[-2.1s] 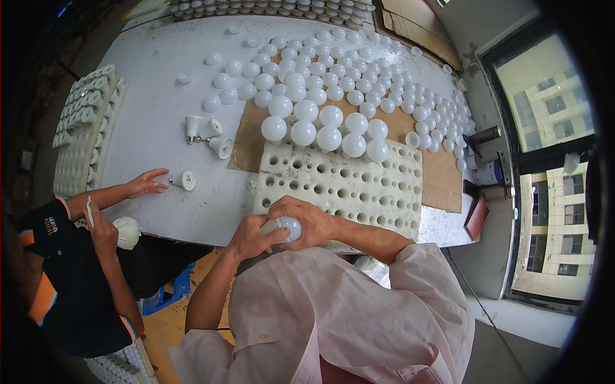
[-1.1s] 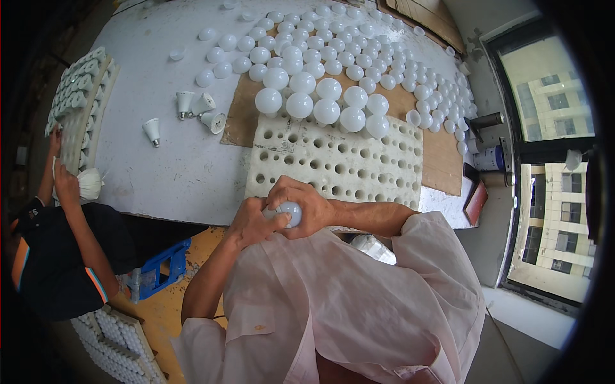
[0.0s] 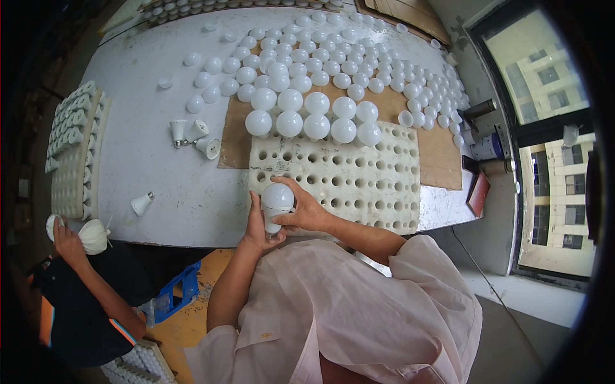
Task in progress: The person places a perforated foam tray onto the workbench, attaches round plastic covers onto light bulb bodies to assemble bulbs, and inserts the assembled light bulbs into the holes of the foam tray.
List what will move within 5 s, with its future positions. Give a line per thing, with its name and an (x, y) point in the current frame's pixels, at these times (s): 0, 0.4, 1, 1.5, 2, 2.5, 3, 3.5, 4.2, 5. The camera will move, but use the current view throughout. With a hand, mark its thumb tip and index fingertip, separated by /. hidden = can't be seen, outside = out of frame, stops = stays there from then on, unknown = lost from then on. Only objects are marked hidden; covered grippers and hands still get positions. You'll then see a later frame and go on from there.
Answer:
white LED light bulb: (277, 203) (392, 152) (384, 116) stops
white bulb body: (142, 204) (142, 204) (142, 204) (140, 211) (135, 201) (164, 181) (249, 212) (264, 222) (245, 233) (258, 251)
round white plastic cover: (246, 93) (246, 93) (246, 93) (245, 95) (246, 88) (270, 148) (299, 178) (293, 191) (283, 202) (287, 245)
left hand: (248, 192)/(290, 203) (243, 210)/(251, 212) (176, 224)/(163, 221) (166, 231)/(143, 221) (170, 222)/(149, 213) (188, 206)/(174, 184) (260, 216)/(262, 200) (276, 227)/(279, 213) (271, 235)/(269, 221) (289, 267)/(272, 239)
right hand: (276, 225)/(273, 185) (377, 158)/(406, 142) (366, 101)/(375, 88) (253, 105)/(245, 90) (254, 97)/(243, 83) (276, 161)/(264, 133) (307, 187)/(287, 162) (306, 198)/(279, 175) (291, 216)/(267, 186) (280, 261)/(265, 242)

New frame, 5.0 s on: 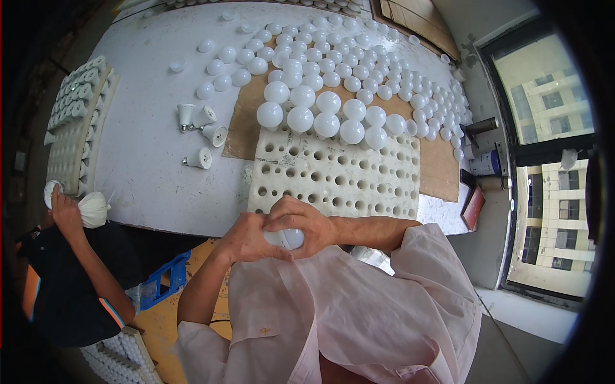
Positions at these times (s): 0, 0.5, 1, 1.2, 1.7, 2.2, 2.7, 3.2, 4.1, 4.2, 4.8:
white bulb body: (273, 237) (274, 215) (289, 203) (366, 173) hidden hidden hidden hidden hidden hidden hidden
round white plastic cover: (292, 237) (286, 207) (305, 190) (387, 171) (416, 133) stops
white bulb body: (199, 158) (199, 158) (199, 158) (199, 158) (199, 158) (199, 158) (204, 162) (208, 174) (277, 207) (275, 209) (270, 216)
round white plastic cover: (364, 96) (364, 96) (364, 96) (364, 96) (364, 96) (370, 103) (373, 79) (370, 120) (316, 192) (311, 194) (300, 206)
left hand: (290, 260)/(274, 231) (286, 224)/(279, 225) (276, 182)/(295, 200) (263, 195)/(268, 197) (240, 195)/(240, 195) (206, 185)/(197, 169) (198, 177)/(193, 158) (221, 187)/(212, 170) (282, 233)/(283, 208) (281, 234)/(281, 210) (277, 241)/(274, 216)
right hand: (282, 253)/(271, 232) (280, 229)/(275, 194) (298, 210)/(309, 172) (367, 182)/(390, 163) (405, 136)/(420, 127) (373, 115)/(368, 94) (364, 88)/(370, 71) (378, 141)/(363, 93) (322, 218)/(299, 175) (318, 218)/(295, 179) (300, 234)/(281, 189)

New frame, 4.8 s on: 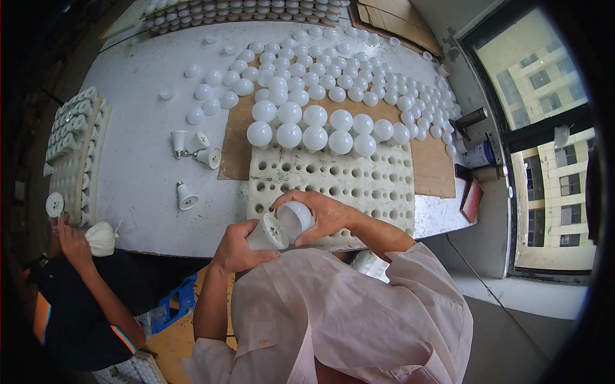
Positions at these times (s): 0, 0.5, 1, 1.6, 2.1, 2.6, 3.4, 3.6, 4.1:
white bulb body: (267, 233) (267, 235) (269, 233) (274, 241) (276, 223) (411, 155) hidden hidden hidden
round white plastic cover: (295, 221) (284, 232) (287, 233) (290, 239) (284, 205) (422, 155) hidden hidden hidden
white bulb body: (185, 197) (185, 197) (185, 197) (185, 197) (185, 197) (185, 197) (185, 197) (185, 197) (201, 197)
round white plastic cover: (336, 94) (336, 94) (336, 94) (336, 94) (336, 94) (336, 94) (339, 94) (321, 98) (332, 92)
left hand: (276, 256)/(272, 233) (282, 253)/(269, 234) (288, 244)/(276, 230) (289, 247)/(282, 236) (262, 196)/(291, 210) (270, 211)/(273, 211) (212, 220)/(211, 210) (177, 225)/(171, 212) (191, 208)/(194, 193)
right hand: (297, 247)/(275, 207) (286, 257)/(268, 217) (278, 248)/(268, 220) (287, 248)/(277, 233) (280, 227)/(285, 185) (412, 156)/(435, 150) (338, 107)/(329, 87) (330, 110)/(314, 93) (333, 103)/(333, 80)

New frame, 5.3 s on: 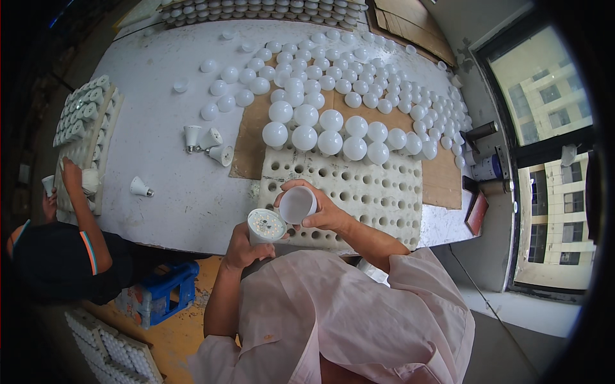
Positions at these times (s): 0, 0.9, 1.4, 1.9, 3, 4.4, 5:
white bulb body: (265, 228) (271, 238) (276, 240) (278, 238) hidden hidden hidden
round white plastic cover: (297, 204) (290, 239) (293, 242) (291, 225) (261, 183) stops
white bulb body: (140, 187) (140, 187) (140, 187) (140, 187) (174, 175) (242, 194) (249, 219)
round white plastic cover: (294, 97) (294, 97) (294, 97) (294, 97) (294, 97) (286, 174) (280, 192)
left hand: (269, 246)/(275, 227) (287, 245)/(281, 237) (291, 243)/(286, 236) (283, 222)/(292, 234) (184, 199)/(167, 185) (259, 216)/(261, 198) (266, 233)/(268, 215)
right hand: (302, 228)/(282, 188) (291, 251)/(269, 227) (286, 253)/(268, 230) (286, 246)/(275, 217) (281, 130)/(279, 111) (293, 187)/(279, 150) (291, 198)/(270, 176)

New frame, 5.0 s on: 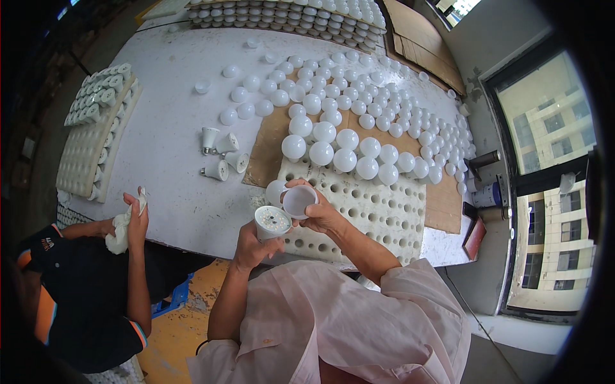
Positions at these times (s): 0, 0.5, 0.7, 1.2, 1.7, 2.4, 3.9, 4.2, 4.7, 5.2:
white bulb body: (272, 223) (265, 228) (266, 236) (265, 247) (275, 259) (283, 247) (274, 235) (279, 239) (282, 244) (295, 228)
round white plastic cover: (299, 202) (293, 212) (285, 231) (284, 245) (297, 255) (299, 242) (291, 233) (293, 238) (292, 236) (308, 213)
left hand: (280, 240)/(282, 223) (277, 243)/(277, 228) (280, 249)/(275, 238) (282, 255)/(277, 246) (294, 267)/(286, 255) (300, 259)/(281, 234) (291, 235)/(282, 237) (295, 250)/(277, 238) (294, 244)/(290, 243) (269, 221)/(279, 229)
right hand: (309, 209)/(289, 186) (290, 235)/(281, 196) (285, 255)/(269, 214) (277, 260)/(263, 235) (286, 267)/(281, 255) (289, 263)/(286, 226) (284, 249)/(274, 225) (287, 251)/(276, 229) (290, 258)/(277, 220) (297, 233)/(304, 197)

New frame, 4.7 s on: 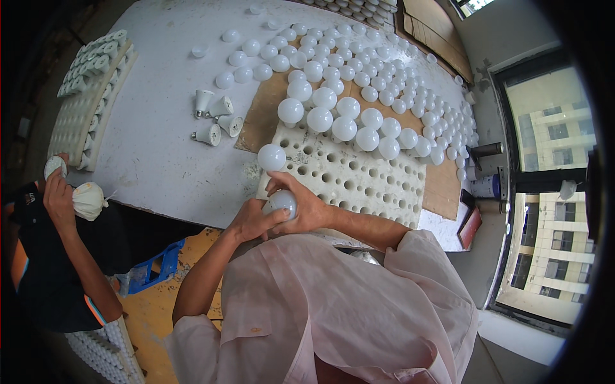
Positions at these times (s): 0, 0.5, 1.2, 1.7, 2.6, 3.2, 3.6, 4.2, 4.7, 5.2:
white bulb body: (270, 211) (287, 198) hidden hidden hidden hidden hidden hidden hidden hidden
round white plastic cover: (283, 204) (301, 182) (305, 165) stops
white bulb body: (208, 135) (208, 135) (208, 135) (228, 141) (292, 178) (288, 206) (281, 211) (280, 216) (290, 229) (273, 214)
round white plastic cover: (296, 78) (296, 78) (296, 78) (300, 85) (322, 170) (316, 189) (302, 204) (294, 216) (304, 228) (283, 194)
left hand: (284, 213)/(281, 213) (259, 188)/(270, 198) (201, 156)/(201, 138) (225, 166)/(222, 151) (293, 209)/(292, 186) (291, 227)/(290, 206) (289, 234)/(278, 207) (295, 229)/(280, 209) (298, 234)/(291, 224) (264, 183)/(287, 194)
right hand: (279, 228)/(268, 186) (289, 203)/(298, 165) (325, 107)/(322, 91) (309, 95)/(292, 84) (329, 190)/(307, 151) (326, 208)/(297, 176) (303, 234)/(286, 188) (291, 236)/(277, 200) (292, 236)/(285, 222) (282, 223)/(279, 175)

